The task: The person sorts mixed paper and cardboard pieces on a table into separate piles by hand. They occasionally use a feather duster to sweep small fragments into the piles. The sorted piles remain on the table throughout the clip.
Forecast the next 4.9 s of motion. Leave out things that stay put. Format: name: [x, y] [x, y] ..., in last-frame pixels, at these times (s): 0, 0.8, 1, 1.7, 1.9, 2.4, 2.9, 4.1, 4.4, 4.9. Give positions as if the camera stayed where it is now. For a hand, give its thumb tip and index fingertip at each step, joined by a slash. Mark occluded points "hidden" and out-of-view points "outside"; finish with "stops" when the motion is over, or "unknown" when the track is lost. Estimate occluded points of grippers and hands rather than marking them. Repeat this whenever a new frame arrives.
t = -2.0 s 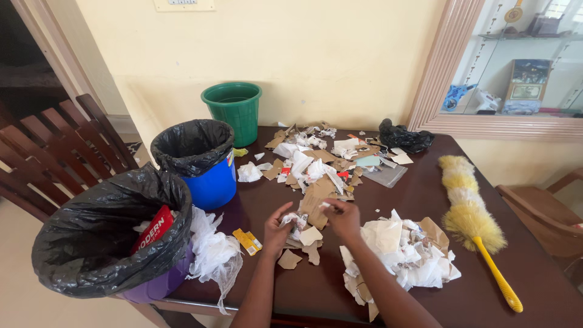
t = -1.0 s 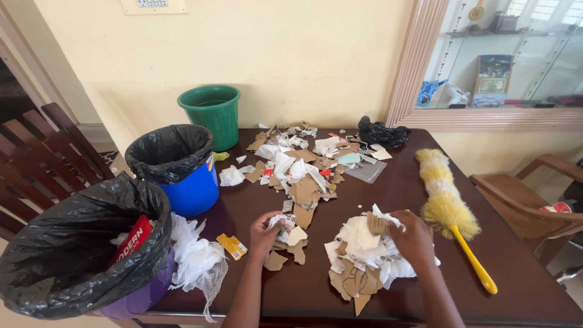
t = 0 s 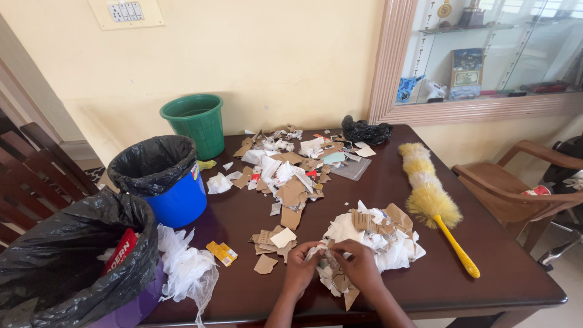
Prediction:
crumpled printed paper: [320, 251] [317, 243] [329, 235] hidden hidden hidden hidden hidden hidden hidden
oblong brown cardboard piece: [291, 217] [291, 217] [291, 217] [291, 217] [291, 217] [296, 218] [287, 209] [303, 225] [320, 221] [379, 216]
left hand: [323, 250]/[325, 245] [325, 243]/[324, 241] [332, 239]/[336, 232] [303, 215]/[300, 211] [290, 210]/[285, 203] [296, 216]/[283, 211] [285, 204]/[278, 202] [309, 247]/[311, 245] [307, 248]/[311, 245] [251, 223]/[246, 218]
right hand: [334, 256]/[332, 248] [380, 219]/[383, 210] [360, 231]/[361, 217] [387, 224]/[377, 210] [390, 224]/[380, 209] [377, 220]/[379, 213] [376, 220]/[378, 214] [322, 254]/[321, 240] [338, 244]/[335, 237] [400, 228]/[400, 222]

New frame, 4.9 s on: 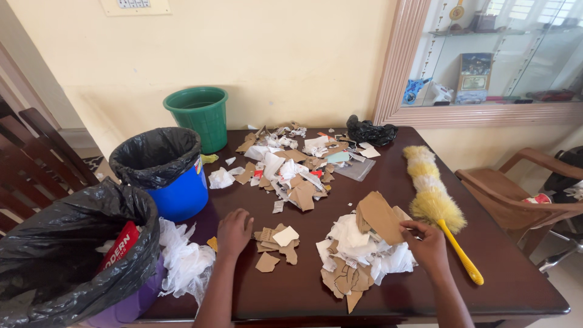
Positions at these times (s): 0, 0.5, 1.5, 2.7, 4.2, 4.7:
broad brown cardboard piece: [303, 195] [303, 195] [298, 191] [314, 173] [376, 218] [376, 217]
left hand: [251, 220]/[246, 215] [254, 227]/[250, 223] [254, 229]/[248, 226] [253, 231]/[248, 228] stops
right hand: [402, 230]/[402, 224] [340, 235]/[343, 226] [293, 223]/[298, 205] [330, 184]/[330, 180] [387, 232]/[391, 221] [358, 229]/[365, 220]

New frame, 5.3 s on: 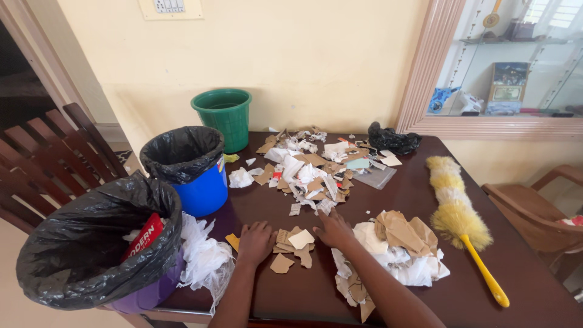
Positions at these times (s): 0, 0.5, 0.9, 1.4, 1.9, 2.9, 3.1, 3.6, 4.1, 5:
printed paper strip: [325, 206] [323, 205] [324, 206] [326, 200] [386, 215] [392, 228] stops
right hand: [314, 229]/[320, 208] [312, 227]/[321, 212] [313, 229]/[319, 212] [321, 214]/[329, 201] [387, 224]/[395, 223] [348, 273]/[348, 260] [358, 271]/[358, 263] [350, 253]/[352, 246] [336, 218]/[345, 207] [345, 223]/[343, 223]

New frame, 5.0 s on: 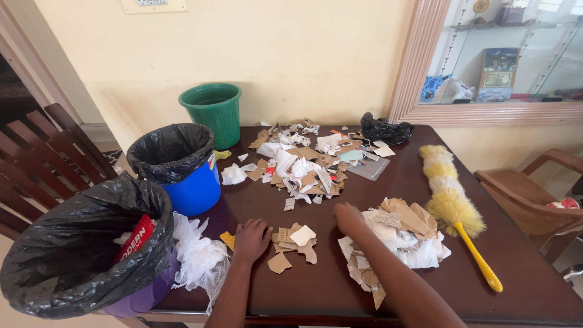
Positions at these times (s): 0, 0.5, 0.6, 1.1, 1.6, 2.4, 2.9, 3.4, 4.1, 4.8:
small gray paper scrap: [290, 204] [290, 204] [290, 204] [290, 204] [275, 206] [333, 242] [390, 223] [387, 226] hidden hidden
left hand: [269, 229]/[264, 229] [272, 227]/[268, 227] [273, 227]/[269, 226] [292, 219]/[292, 211] [275, 208]/[275, 203] [319, 241]/[318, 236] [272, 220]/[268, 213] [271, 230]/[267, 222] [269, 231]/[266, 229] [271, 233]/[267, 230]
right hand: [339, 216]/[337, 216] [369, 227]/[366, 222] [370, 227]/[366, 222] [361, 235]/[361, 230] [366, 240]/[367, 236] [342, 246]/[340, 238] [404, 229]/[408, 225] [398, 220]/[402, 212] [320, 210]/[315, 199] [320, 197]/[315, 181]

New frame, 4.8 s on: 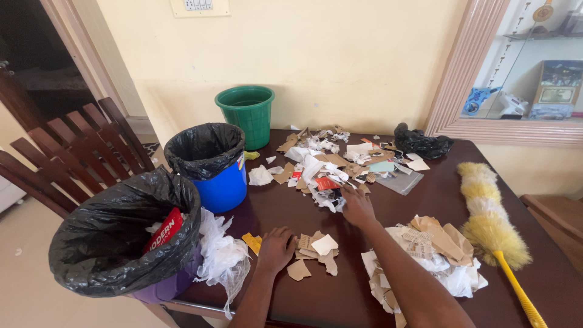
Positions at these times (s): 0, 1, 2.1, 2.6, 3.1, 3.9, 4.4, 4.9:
long narrow cardboard strip: hidden [369, 179] [317, 257] [315, 258] [315, 258] [315, 258] [315, 258] hidden
irregular torn cardboard piece: hidden [344, 211] [344, 211] [340, 212] [341, 209] [351, 199] [345, 198] [315, 255]
left hand: [295, 239]/[291, 235] [295, 239]/[293, 238] [304, 244]/[303, 229] [307, 248]/[305, 226] [308, 247]/[303, 230] [307, 247]/[302, 232] [306, 249]/[302, 233] [306, 242]/[296, 220]
right hand: [348, 208]/[343, 190] [365, 188]/[376, 180] [325, 259]/[325, 258] [338, 233]/[341, 212] [339, 226]/[343, 220] [355, 208]/[364, 195] [349, 211]/[356, 204] [329, 264]/[332, 262]

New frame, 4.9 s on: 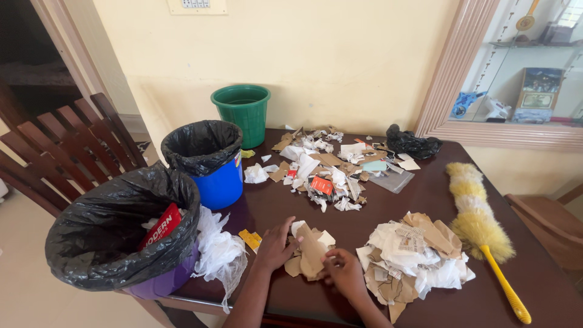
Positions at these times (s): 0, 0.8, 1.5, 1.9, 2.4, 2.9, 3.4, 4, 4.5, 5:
small white paper scraps: [346, 205] [339, 205] [346, 214] [334, 217] [367, 206] [411, 217] [430, 228] hidden hidden hidden
right hand: [324, 259]/[326, 258] [339, 214]/[340, 200] [353, 218]/[345, 209] [339, 222]/[334, 221] [371, 208]/[366, 201] [418, 222]/[413, 214] [429, 234]/[423, 224] [367, 223]/[368, 214] [336, 220]/[328, 209] [333, 215]/[329, 202]

